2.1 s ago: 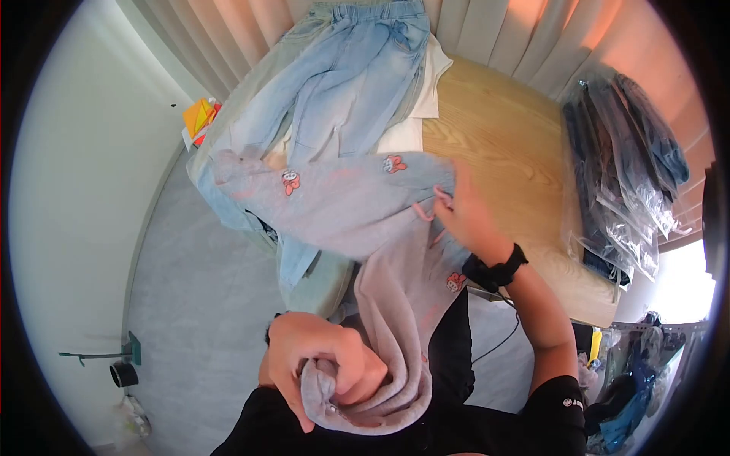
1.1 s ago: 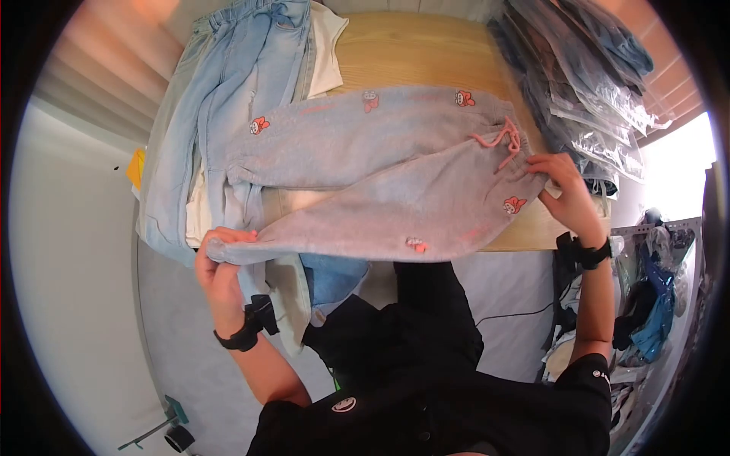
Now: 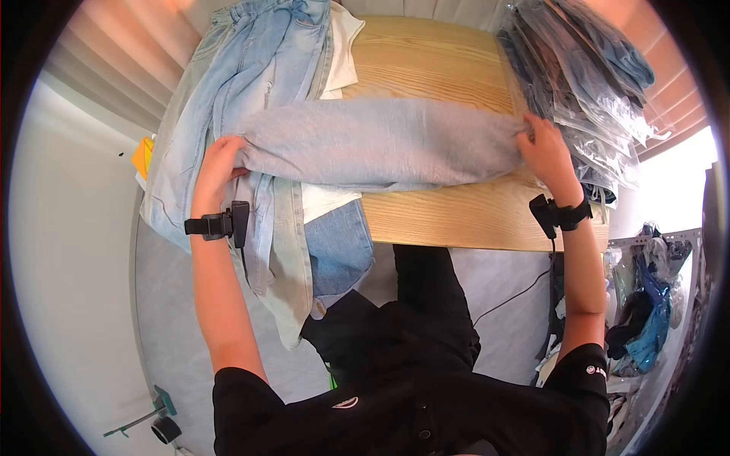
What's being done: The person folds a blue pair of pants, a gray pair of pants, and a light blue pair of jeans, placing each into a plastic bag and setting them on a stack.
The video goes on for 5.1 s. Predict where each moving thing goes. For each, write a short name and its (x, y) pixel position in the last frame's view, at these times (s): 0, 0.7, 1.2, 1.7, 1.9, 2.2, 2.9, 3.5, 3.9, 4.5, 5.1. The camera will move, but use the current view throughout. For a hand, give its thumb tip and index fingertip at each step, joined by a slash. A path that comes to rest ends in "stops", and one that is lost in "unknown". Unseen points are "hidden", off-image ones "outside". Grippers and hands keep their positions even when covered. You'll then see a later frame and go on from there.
gray pants with cartoon patches: (382, 142) (378, 145) (344, 144) (336, 143) (335, 141) (334, 141) (347, 141) (344, 130) stops
left hand: (245, 136)/(249, 138) (251, 136)/(266, 134) (253, 138)/(252, 131) (262, 142)/(243, 133) (262, 142)/(247, 130) (258, 140)/(229, 129) (326, 153)/(307, 122) (505, 234)/(499, 186) (480, 244)/(514, 203) unknown
right hand: (525, 132)/(530, 110) (496, 92)/(538, 65) unknown

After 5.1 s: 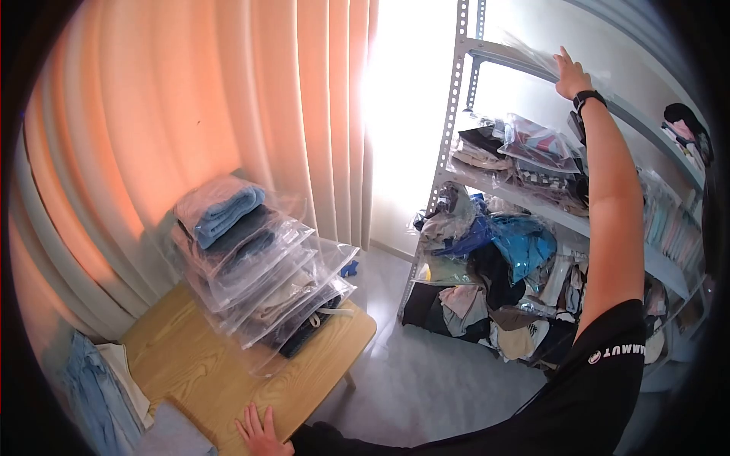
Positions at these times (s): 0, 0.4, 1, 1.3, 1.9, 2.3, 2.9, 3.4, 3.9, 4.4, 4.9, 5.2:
gray pants with cartoon patches: (173, 434) (173, 434) (173, 434) (173, 434) (173, 434) (173, 434) (184, 447) (170, 445) (178, 450) (174, 452) outside outside
clear plastic bag: (553, 63) (553, 61) (557, 62) (569, 69) (346, 373) (176, 437) outside (196, 448) (183, 433) (176, 423) stops
left hand: (287, 439)/(270, 408) (287, 438)/(269, 406) (288, 439)/(269, 408) (290, 439)/(269, 408) outside/(268, 448) outside outside outside/(130, 453) outside outside unknown
right hand: (567, 81)/(559, 55) (565, 83)/(557, 65) (560, 80)/(562, 64) (574, 89)/(575, 76) (437, 408)/(434, 389) outside outside (280, 452)/(259, 450) (245, 445)/(221, 439) outside outside outside

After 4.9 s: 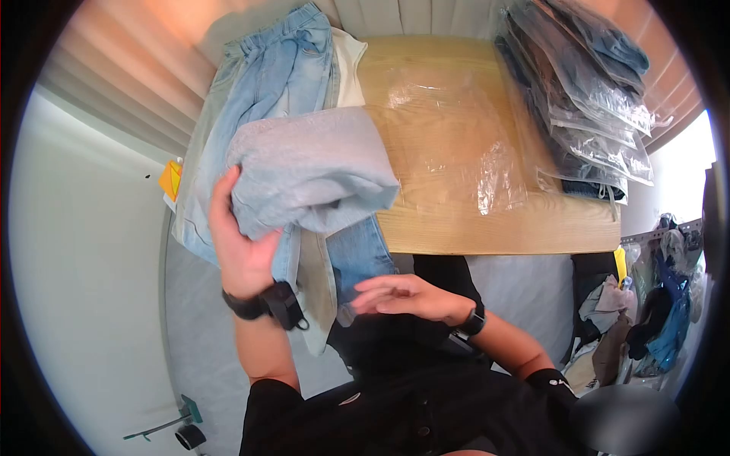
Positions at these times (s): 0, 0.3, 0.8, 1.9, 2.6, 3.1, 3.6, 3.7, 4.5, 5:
gray pants with cartoon patches: (310, 169) (349, 217) (390, 240) (376, 177) (391, 256) (389, 279) (429, 276) (447, 275) (476, 275) (481, 231)
clear plastic bag: (454, 142) (454, 142) (454, 142) (454, 142) (454, 142) (454, 142) (454, 142) (454, 142) (487, 144) (496, 162)
left hand: (259, 195)/(250, 168) (293, 243)/(318, 197) (382, 331)/(367, 267) (331, 186)/(335, 174) (390, 290)/(385, 262) (382, 323)/(382, 286) (416, 306)/(419, 281) (414, 304)/(420, 286) (448, 164)/(459, 151) (450, 200)/(473, 198)
right hand: (384, 304)/(361, 288) (411, 257)/(371, 224) (448, 226)/(416, 217) (395, 202)/(373, 205) (426, 254)/(415, 232) (428, 236)/(429, 219) (468, 283)/(451, 265) (483, 278)/(466, 261) (522, 287)/(498, 264) (514, 226)/(492, 215)

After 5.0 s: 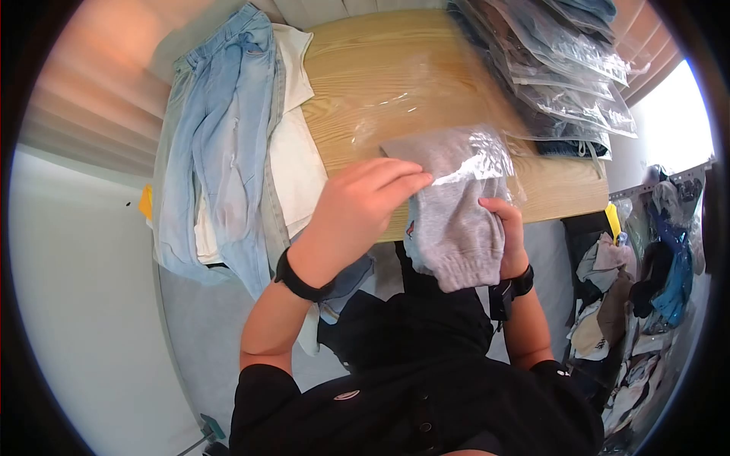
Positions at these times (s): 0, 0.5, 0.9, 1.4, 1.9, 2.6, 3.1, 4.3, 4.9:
gray pants with cartoon patches: (454, 207) (449, 203) (446, 203) (445, 201) (441, 167) (431, 154) (425, 146) (416, 127) (415, 129)
clear plastic bag: (433, 135) (431, 124) (431, 122) (435, 125) (434, 148) (423, 146) (423, 147) (412, 137) (412, 138)
left hand: (400, 183)/(425, 177) (394, 241)/(404, 219) (440, 229)/(441, 192) (437, 230)/(436, 193) (415, 241)/(420, 212) (410, 242)/(406, 225) (447, 223)/(462, 205) (448, 235)/(462, 219) (434, 227)/(452, 201)
right hand: (484, 199)/(459, 190) (480, 198)/(460, 197) (485, 205)/(465, 199) (473, 264)/(459, 246) (498, 220)/(482, 215) (488, 208)/(480, 201) (486, 210)/(479, 198) (488, 173)/(479, 167) (496, 191)/(501, 168)

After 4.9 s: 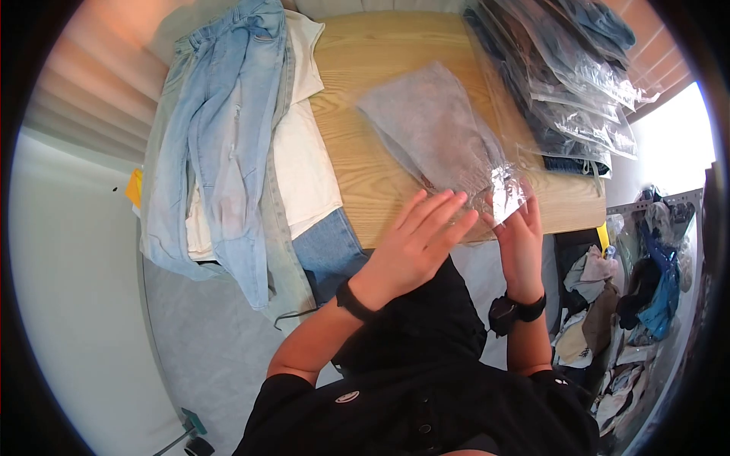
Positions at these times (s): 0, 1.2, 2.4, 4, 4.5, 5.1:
gray pants with cartoon patches: (436, 135) (437, 144) (458, 223) hidden hidden (614, 398)
clear plastic bag: (443, 146) (454, 164) (469, 229) hidden hidden (614, 408)
left hand: (449, 237)/(473, 213) (448, 248)/(465, 235) (486, 324)/(505, 313) (463, 233)/(496, 212) (467, 238)/(503, 215) (460, 230)/(497, 210)
right hand: (510, 204)/(514, 181) (496, 259)/(507, 251) (531, 264)/(518, 257) unknown

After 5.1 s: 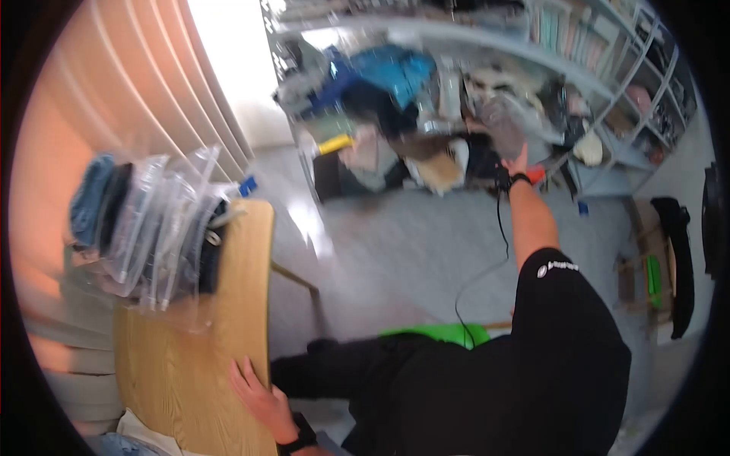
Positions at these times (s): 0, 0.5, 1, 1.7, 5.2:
gray pants with cartoon patches: (500, 123) (444, 226) (444, 226) (444, 226) (364, 260)
clear plastic bag: (511, 121) (450, 227) (450, 227) (450, 227) (367, 260)
left hand: (271, 389)/(249, 361) (270, 387)/(248, 353) (267, 379)/(247, 350) (266, 378)/(245, 349) (261, 302)/(207, 306)
right hand: (526, 142)/(520, 147) (495, 241)/(493, 247) (443, 240)/(444, 243) (448, 245)/(451, 246) (369, 255)/(373, 254)

